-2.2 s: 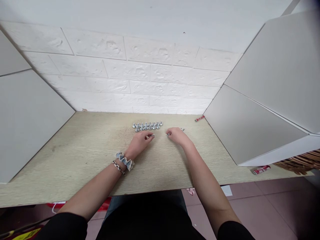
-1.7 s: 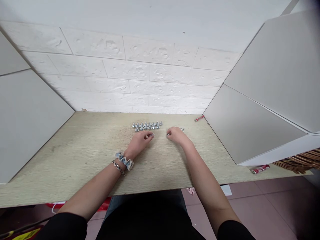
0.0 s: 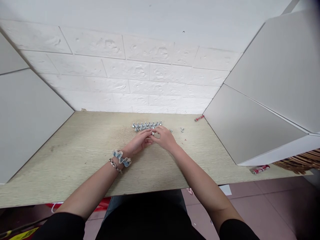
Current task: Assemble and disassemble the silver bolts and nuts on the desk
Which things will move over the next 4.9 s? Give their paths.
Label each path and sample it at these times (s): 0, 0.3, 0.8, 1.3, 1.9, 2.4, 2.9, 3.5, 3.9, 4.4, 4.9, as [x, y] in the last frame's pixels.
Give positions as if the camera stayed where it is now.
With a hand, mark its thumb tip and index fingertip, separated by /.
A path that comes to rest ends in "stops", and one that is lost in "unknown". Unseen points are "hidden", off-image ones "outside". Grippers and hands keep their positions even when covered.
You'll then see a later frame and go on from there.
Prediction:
silver bolt: [150, 134] [150, 135] [152, 139] [153, 140] [154, 140] [154, 140] [154, 141] [154, 141] [155, 138] [155, 138] [182, 133]
silver washer: [153, 133] [151, 133] [179, 125] [180, 128] stops
left hand: [153, 132]/[155, 131] [150, 130]/[154, 133] [153, 134]/[155, 138] [155, 137]/[157, 140] [156, 137]/[157, 140] [157, 138]/[157, 141] [157, 139]/[157, 141] [157, 139]/[158, 142] [157, 137]/[158, 140] [159, 141]/[158, 144] [157, 142]/[158, 141]
right hand: [151, 136]/[150, 133] [150, 136]/[149, 132] [179, 124]/[180, 126] [178, 124]/[178, 126] [180, 129]/[180, 127] [180, 129]/[180, 127] [181, 129]/[180, 127] [180, 128]/[179, 127] [178, 121]/[177, 120] [156, 138]/[155, 141] [186, 133]/[184, 134]

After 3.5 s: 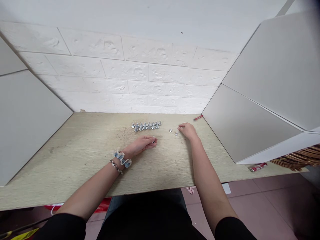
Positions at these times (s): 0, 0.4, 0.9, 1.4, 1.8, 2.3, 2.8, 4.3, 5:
silver bolt: [154, 141] [155, 138] [155, 138] [181, 133] [179, 133] stops
silver bolt: [136, 130] [136, 130] [136, 130] [136, 130] [136, 130] [136, 130] [136, 129] [152, 135] [150, 135]
left hand: [157, 139]/[157, 142] [157, 137]/[157, 140] [158, 141]/[158, 144] [157, 141]/[158, 141] [154, 136]/[154, 140] [136, 124]/[137, 124] [137, 129]/[137, 128] [155, 135]/[156, 131] [152, 134]/[152, 127]
right hand: [179, 128]/[178, 127] [177, 121]/[176, 120] [156, 138]/[155, 141] [185, 132]/[183, 133] [181, 134]/[180, 136] [181, 135]/[180, 135] [185, 127]/[180, 125] [150, 138]/[149, 137] [150, 138]/[150, 127]

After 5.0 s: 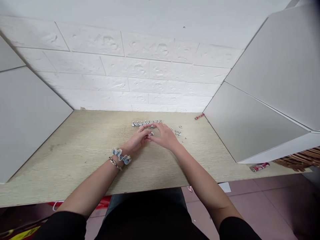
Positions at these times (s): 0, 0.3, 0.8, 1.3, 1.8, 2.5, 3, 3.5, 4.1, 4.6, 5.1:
left hand: [152, 132]/[153, 126] [153, 133]/[153, 125] [152, 133]/[152, 125] [151, 131]/[150, 124] [151, 130]/[150, 122] [151, 129]/[151, 127] [151, 128]/[156, 130] [153, 133]/[154, 130] [151, 132]/[151, 132] stops
right hand: [151, 137]/[150, 126] [154, 133]/[154, 122] [154, 134]/[152, 123] [155, 129]/[154, 119] [154, 133]/[151, 122] [155, 130]/[152, 127] [151, 132]/[150, 132] [153, 133]/[148, 130] [152, 133]/[152, 131] [151, 133]/[154, 127] [152, 132]/[154, 132]

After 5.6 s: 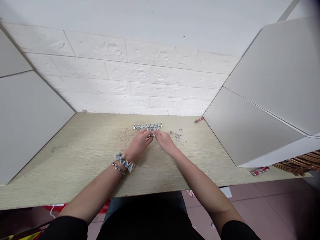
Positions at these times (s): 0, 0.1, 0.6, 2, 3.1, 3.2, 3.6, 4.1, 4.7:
silver hex nut: [154, 133] [153, 133] [154, 133] [177, 124] hidden hidden hidden hidden [171, 131]
left hand: [152, 137]/[153, 138] [151, 136]/[152, 137] [151, 136]/[151, 136] [151, 136]/[151, 137] [154, 137]/[153, 136] [154, 137]/[154, 136] [155, 138]/[154, 132] [154, 135]/[153, 130] [151, 131]/[152, 129]
right hand: [154, 130]/[157, 141] [153, 132]/[155, 139] [152, 137]/[154, 131] [174, 127]/[173, 123] [168, 130]/[167, 127] [162, 130]/[161, 130] [155, 134]/[155, 137] [156, 129]/[155, 132] [154, 134]/[152, 132]

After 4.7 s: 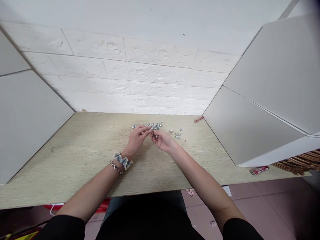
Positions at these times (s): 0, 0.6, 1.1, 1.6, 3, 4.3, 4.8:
silver bolt: [151, 132] [151, 133] [150, 135] [150, 134] [183, 137] stops
silver washer: [153, 134] [183, 124] [181, 128] stops
silver bolt with nut: [134, 126] [134, 126] [134, 126] [134, 126] hidden [136, 127] [150, 135]
left hand: [150, 131]/[152, 129] [151, 130]/[152, 131] [151, 132]/[151, 134] [150, 131]/[151, 132] [141, 126]/[144, 125] [138, 127]/[139, 127] [152, 132]/[151, 132]
right hand: [154, 133]/[151, 131] [184, 124]/[183, 124] [182, 127]/[181, 128] [183, 122]/[181, 125] [187, 138]/[185, 139] [183, 122]/[178, 120] [148, 138]/[149, 136]

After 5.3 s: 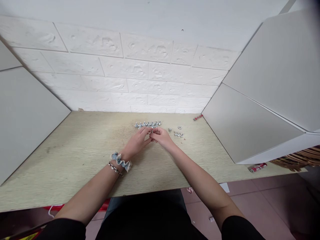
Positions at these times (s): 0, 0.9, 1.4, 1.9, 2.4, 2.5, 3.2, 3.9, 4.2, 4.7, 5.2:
right hand: [149, 135]/[152, 134] [149, 134]/[147, 136] [148, 136]/[149, 138] [151, 136]/[149, 138] [152, 137]/[152, 137] [156, 135]/[154, 134] [158, 132]/[155, 131] [156, 133]/[153, 133] [149, 136]/[150, 137] [157, 136]/[152, 135] [150, 137]/[150, 137]

